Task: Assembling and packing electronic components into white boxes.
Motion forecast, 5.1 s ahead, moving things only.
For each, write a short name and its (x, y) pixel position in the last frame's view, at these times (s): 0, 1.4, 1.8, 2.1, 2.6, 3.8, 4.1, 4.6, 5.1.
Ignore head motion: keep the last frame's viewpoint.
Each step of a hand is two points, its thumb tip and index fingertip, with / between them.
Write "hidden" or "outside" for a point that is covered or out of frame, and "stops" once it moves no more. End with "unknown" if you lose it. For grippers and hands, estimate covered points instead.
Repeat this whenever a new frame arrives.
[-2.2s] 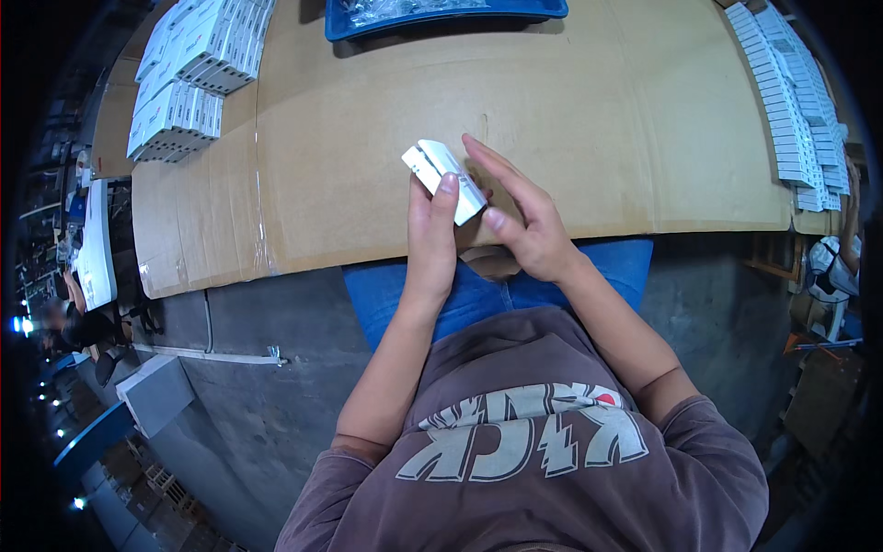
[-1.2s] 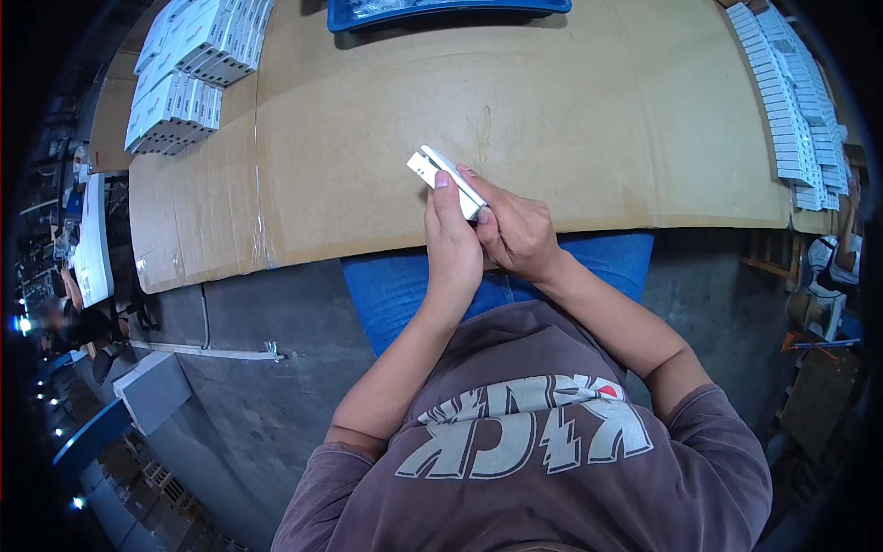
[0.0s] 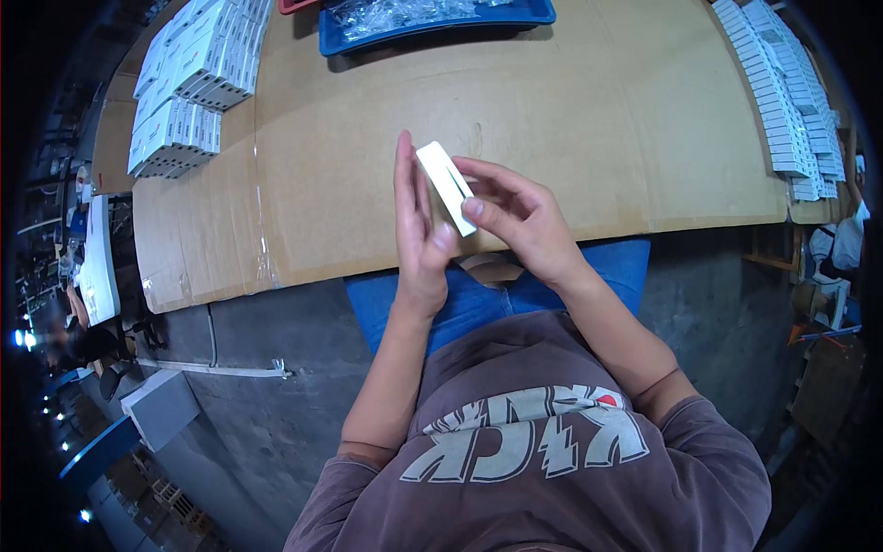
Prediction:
white square switch base: (443, 189) (409, 207) (451, 212) (463, 211) (444, 215) (429, 193) (472, 204) (497, 182) (445, 176)
white square cover plate with logo: (454, 184) (432, 195) (473, 216) (478, 213) (460, 209) (449, 184) (490, 205) (510, 171) (467, 174)
left hand: (471, 228)/(409, 135) (358, 222)/(389, 140) (446, 253)/(436, 143) (477, 255)/(442, 157) (480, 249)/(432, 160) (404, 187)/(422, 148) (454, 180)/(497, 174) (483, 190)/(501, 168) (437, 172)/(459, 155)
right hand: (463, 206)/(454, 168) (478, 203)/(455, 170) (495, 184)/(451, 194) (484, 178)/(455, 181) (453, 216)/(449, 177) (464, 254)/(472, 165) (474, 250)/(471, 165) (536, 207)/(500, 142) (484, 218)/(474, 161)

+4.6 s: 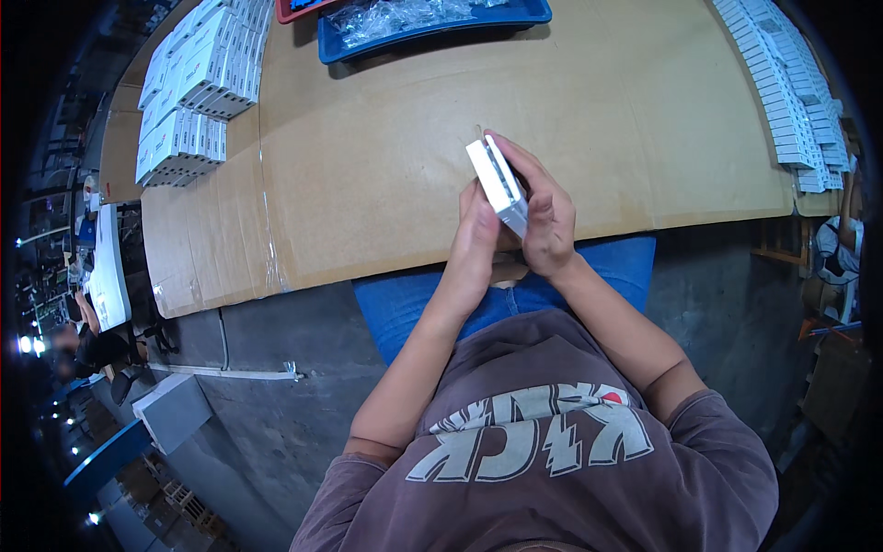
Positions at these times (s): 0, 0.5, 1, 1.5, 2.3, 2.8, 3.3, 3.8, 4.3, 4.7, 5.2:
white square switch base: (494, 185) (443, 181) (450, 173) (450, 178) (462, 177) (425, 191) (426, 188) (463, 208) (458, 196) (447, 203) (445, 205)
white square cover plate with logo: (506, 174) (465, 178) (467, 171) (463, 173) (475, 172) (442, 186) (442, 185) (481, 208) (471, 195) (460, 194) (462, 201)
left hand: (480, 194)/(499, 171) (435, 177)/(458, 159) (460, 176)/(464, 156) (464, 183)/(462, 160) (472, 201)/(423, 131) (406, 209)/(406, 146) (412, 197)/(407, 142) (457, 242)/(455, 147) (470, 221)/(432, 144) (473, 219)/(438, 157) (448, 230)/(426, 163)
right hand: (532, 208)/(496, 145) (483, 220)/(472, 165) (485, 202)/(478, 165) (490, 201)/(477, 168) (477, 189)/(470, 157) (446, 234)/(446, 177) (462, 214)/(450, 170) (498, 183)/(457, 196) (487, 173)/(463, 175) (461, 205)/(453, 176) (463, 204)/(442, 177)

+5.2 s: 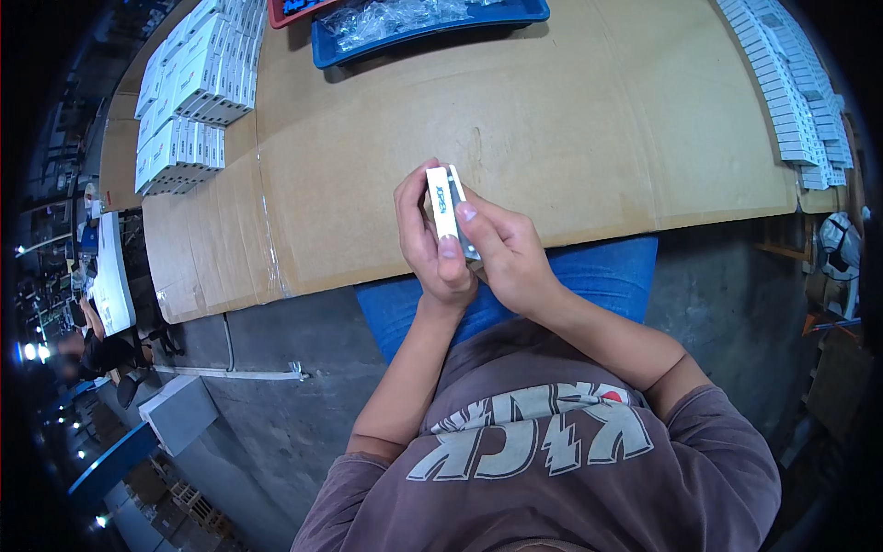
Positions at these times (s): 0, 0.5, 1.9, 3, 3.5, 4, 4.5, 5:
white square switch base: (444, 211) (428, 210) (449, 179) (448, 183) (451, 183) (454, 187) (432, 200) (455, 202)
white square cover plate with logo: (461, 207) (443, 199) (466, 178) (461, 178) (467, 175) (470, 184) (452, 190) (477, 203)
left hand: (447, 239)/(424, 168) (373, 196)/(429, 171) (444, 177)/(477, 174) (478, 220)/(416, 135) (428, 170)/(439, 136) (427, 203)/(438, 134) (390, 202)/(417, 140) (444, 228)/(440, 142)
right hand: (462, 210)/(441, 182) (463, 263)/(466, 164) (488, 210)/(478, 168) (503, 177)/(480, 160) (466, 216)/(468, 157) (479, 219)/(478, 169) (503, 169)/(480, 157) (498, 178)/(473, 183)

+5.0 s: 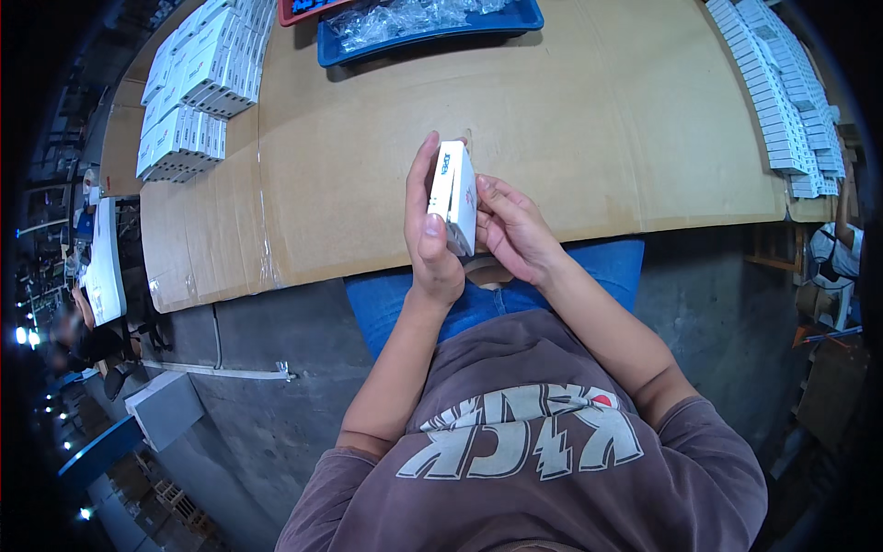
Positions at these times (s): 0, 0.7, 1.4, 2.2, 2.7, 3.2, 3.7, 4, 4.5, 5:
white square switch base: (446, 196) (468, 273) (440, 247) (441, 250) (413, 186) (371, 166) (369, 98) (385, 80) stops
white square cover plate with logo: (466, 197) (486, 271) (462, 259) (440, 261) (481, 129) (485, 155) (453, 70) stops
small clear plastic bag: hidden hidden hidden hidden hidden hidden hidden hidden (477, 3) (449, 50)
left hand: (433, 213)/(433, 138) (453, 253)/(447, 173) (386, 191)/(455, 159) (425, 188)/(482, 184) (381, 170)/(410, 142) (430, 243)/(433, 208) (438, 187)/(429, 158) (441, 193)/(425, 157) (431, 194)/(416, 160) (409, 59)/(417, 56)
right hand: (488, 176)/(464, 181) (469, 235)/(462, 189) (466, 275)/(469, 179) (473, 281)/(471, 184) (529, 124)/(527, 100) (525, 213)/(518, 191) (498, 105)/(498, 97) (444, 26)/(460, 22) (476, 8)/(485, 4) (477, 31)/(470, 37)

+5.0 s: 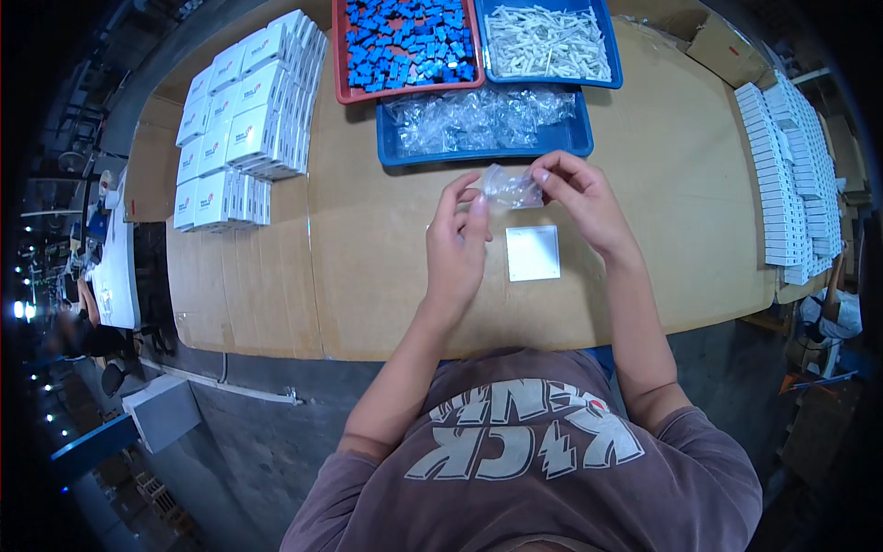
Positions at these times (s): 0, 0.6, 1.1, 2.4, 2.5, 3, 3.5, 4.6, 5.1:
small clear plastic bag: (509, 189) (479, 222) (483, 220) (488, 202) (484, 198) (482, 195) (488, 188) (484, 219) (490, 236)
left hand: (475, 198)/(477, 184) (452, 201)/(481, 210) (439, 201)/(469, 204) (484, 217)/(484, 212) (485, 219)/(486, 213) (481, 223)/(472, 219) (486, 215)/(471, 207) (456, 202)/(465, 191) (511, 251)/(501, 202)
right hand: (537, 173)/(529, 175) (495, 207)/(489, 215) (503, 192)/(489, 208) (493, 212)/(491, 204) (490, 213)/(489, 208) (497, 206)/(498, 200) (507, 204)/(507, 193) (506, 215)/(496, 210) (507, 221)/(498, 209)

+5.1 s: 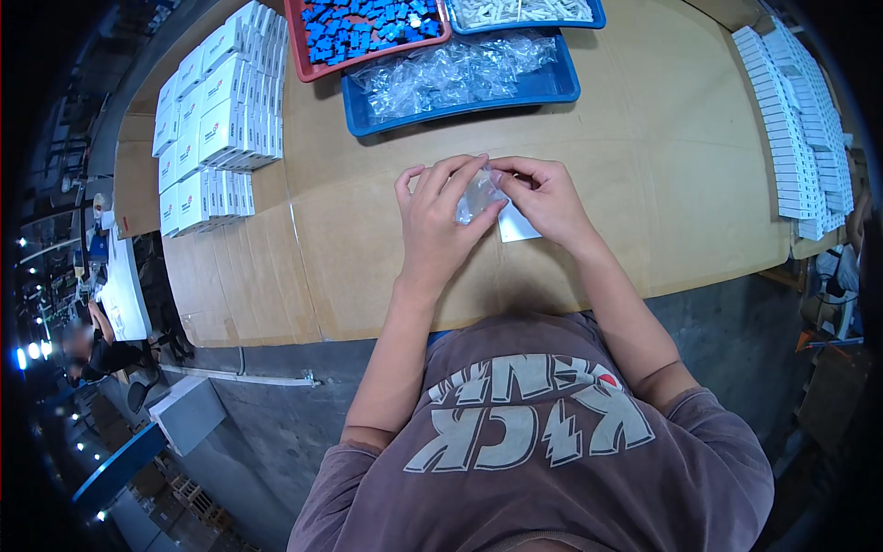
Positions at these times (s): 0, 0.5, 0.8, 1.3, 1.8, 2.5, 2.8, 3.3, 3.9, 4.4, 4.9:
small clear plastic bag: (477, 196) (483, 198) (480, 212) (456, 248) (451, 259) (478, 205) (491, 216) (481, 214) (485, 212) (474, 212) (469, 230)
small white plastic part: hidden hidden hidden hidden outside (515, 142) (501, 183) hidden hidden hidden (462, 253)
left hand: (502, 210)/(484, 157) (507, 209)/(489, 170) (501, 221)/(491, 196) (431, 229)/(475, 231) (422, 244)/(472, 252) (447, 170)/(509, 196) (464, 179)/(515, 194) (466, 175)/(514, 192) (470, 179)/(510, 185) (462, 188)/(504, 193) (449, 206)/(491, 207)
right hand: (495, 178)/(486, 166) (522, 167)/(507, 178) (518, 172)/(496, 179) outside outside (520, 135)/(516, 123) (514, 176)/(512, 168) (481, 187)/(485, 198) (460, 209)/(497, 220) (490, 183)/(487, 192) outside

